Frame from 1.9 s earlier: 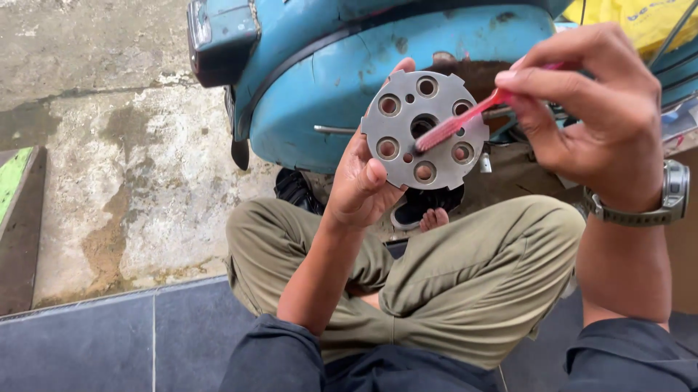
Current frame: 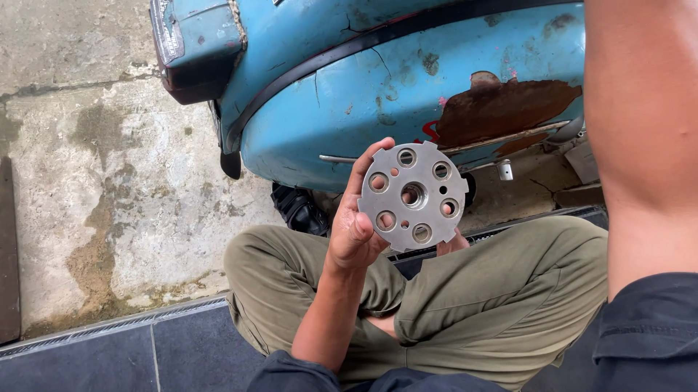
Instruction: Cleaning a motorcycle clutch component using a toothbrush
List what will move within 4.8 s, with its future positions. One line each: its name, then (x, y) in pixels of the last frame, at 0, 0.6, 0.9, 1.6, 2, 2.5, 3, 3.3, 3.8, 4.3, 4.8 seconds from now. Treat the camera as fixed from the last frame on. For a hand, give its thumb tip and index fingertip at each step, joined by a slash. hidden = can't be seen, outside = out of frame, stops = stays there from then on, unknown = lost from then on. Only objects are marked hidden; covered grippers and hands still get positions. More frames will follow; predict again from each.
round metal clutch plate with holes: (413, 196) (415, 199) (416, 200) (422, 184) (431, 189) (429, 193) (430, 195) (428, 195) (432, 199) stops
red toothbrush: hidden hidden hidden (491, 163) (496, 165) (504, 162) (503, 162) (501, 164) (502, 168) (497, 179) (501, 173)
left hand: (355, 222)/(383, 141) (356, 229)/(383, 143) (356, 228)/(382, 145) (376, 205)/(399, 131) (387, 207)/(414, 137) (385, 211)/(415, 138) (387, 218)/(418, 140) (384, 218)/(415, 141) (389, 218)/(419, 145) (388, 218)/(425, 147) (388, 216)/(427, 149)

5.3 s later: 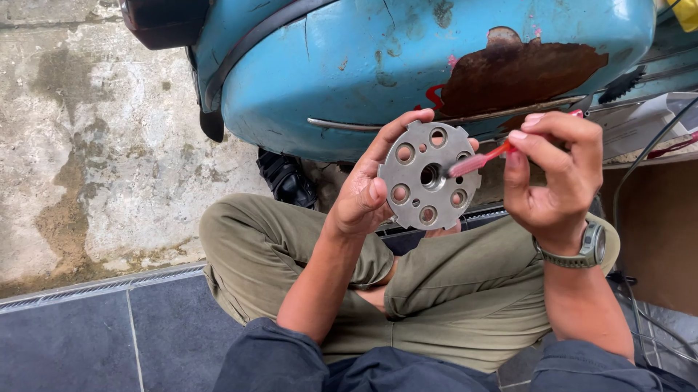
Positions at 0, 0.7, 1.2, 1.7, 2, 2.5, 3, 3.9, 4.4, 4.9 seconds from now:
red toothbrush: (510, 144) (505, 154) (513, 149) (515, 148) (517, 146) (508, 154) (505, 160) (511, 153) (506, 161) (516, 153)
left hand: (380, 188)/(431, 112) (381, 193)/(429, 115) (380, 193)/(431, 117) (381, 197)/(432, 118) (379, 197)/(431, 120) (380, 199)/(431, 120) (384, 201)/(431, 121) (383, 201)/(430, 121) (386, 204)/(431, 122) (386, 207)/(430, 126)
right hand: (518, 149)/(514, 138) (515, 159)/(513, 146) (516, 161)/(515, 144) (521, 156)/(519, 143) (520, 156)/(519, 142) (517, 160)/(516, 146) (515, 163)/(512, 150) (519, 159)/(516, 145) (517, 164)/(513, 151) (522, 160)/(519, 148)

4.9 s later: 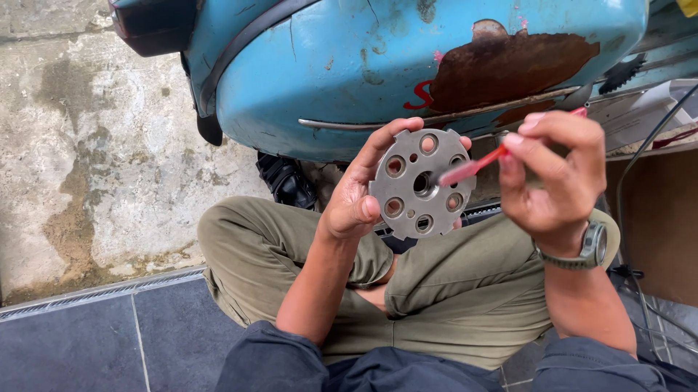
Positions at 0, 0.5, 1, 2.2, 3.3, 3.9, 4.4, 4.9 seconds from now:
round metal clutch plate with holes: (423, 183) (424, 184) (422, 185) (421, 187) (420, 186) (425, 194) (445, 225) (442, 237)
red toothbrush: (506, 148) (509, 145) (507, 147) (508, 148) (509, 144) (516, 148) (535, 187) (525, 198)
left hand: (373, 206)/(417, 123) (375, 208)/(420, 125) (372, 209)/(418, 126) (371, 214)/(417, 127) (369, 213)/(416, 128) (373, 221)/(420, 132) (387, 250)/(446, 152) (381, 265)/(443, 157)
right hand: (512, 155)/(509, 143) (515, 154)/(511, 141) (514, 154)/(512, 141) (513, 159)/(511, 144) (514, 158)/(512, 142) (519, 159)/(517, 142) (546, 193)/(544, 176) (535, 205)/(536, 186)

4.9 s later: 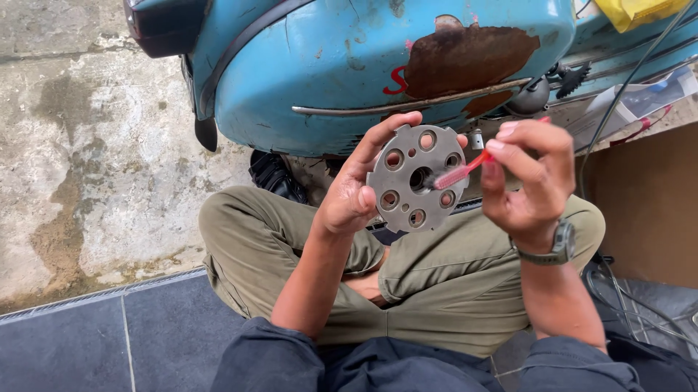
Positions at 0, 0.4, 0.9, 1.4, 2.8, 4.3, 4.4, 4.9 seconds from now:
round metal clutch plate with holes: (419, 179) (413, 160) (407, 149) (416, 164) (403, 144) (383, 149) (381, 150) (386, 155)
red toothbrush: (487, 154) (476, 142) (458, 144) (467, 146) (442, 153) (446, 125) (443, 128) (444, 131)
left hand: (368, 198)/(417, 117) (371, 180)/(409, 108) (385, 185)/(401, 96) (390, 193)/(408, 111) (380, 169)/(398, 101) (343, 185)/(361, 101) (340, 187)/(359, 101) (345, 191)/(363, 107)
right hand: (496, 158)/(496, 143) (485, 145)/(481, 132) (466, 145)/(460, 130) (475, 147)/(468, 134) (448, 156)/(445, 142) (454, 124)/(451, 117) (452, 126)/(450, 118) (452, 131)/(456, 125)

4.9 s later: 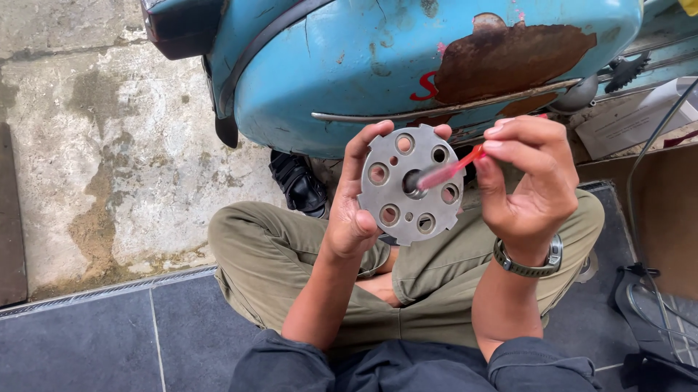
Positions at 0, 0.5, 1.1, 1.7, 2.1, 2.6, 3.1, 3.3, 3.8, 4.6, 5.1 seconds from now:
round metal clutch plate with holes: (412, 184) (419, 189) (421, 194) (420, 193) (421, 194) (426, 194) (426, 194) (427, 194) (429, 195) (431, 201) (429, 201)
red toothbrush: (479, 151) (487, 147) (483, 158) (488, 144) (490, 142) (490, 142) (492, 141) (492, 142) (490, 145) (498, 143) (496, 142)
left hand: (365, 225)/(388, 127) (373, 227)/(400, 129) (375, 233)/(406, 134) (369, 229)/(406, 131) (371, 231)/(409, 130) (376, 229)/(413, 132) (378, 234)/(416, 130) (379, 235)/(412, 134) (381, 237)/(408, 133) (382, 242)/(415, 143) (381, 243)/(415, 142)
right hand: (488, 152)/(492, 145) (496, 152)/(495, 144) (493, 154)/(496, 148) (497, 148)/(498, 142) (495, 149)/(496, 146) (493, 151)/(494, 148) (498, 148)/(499, 145) stops

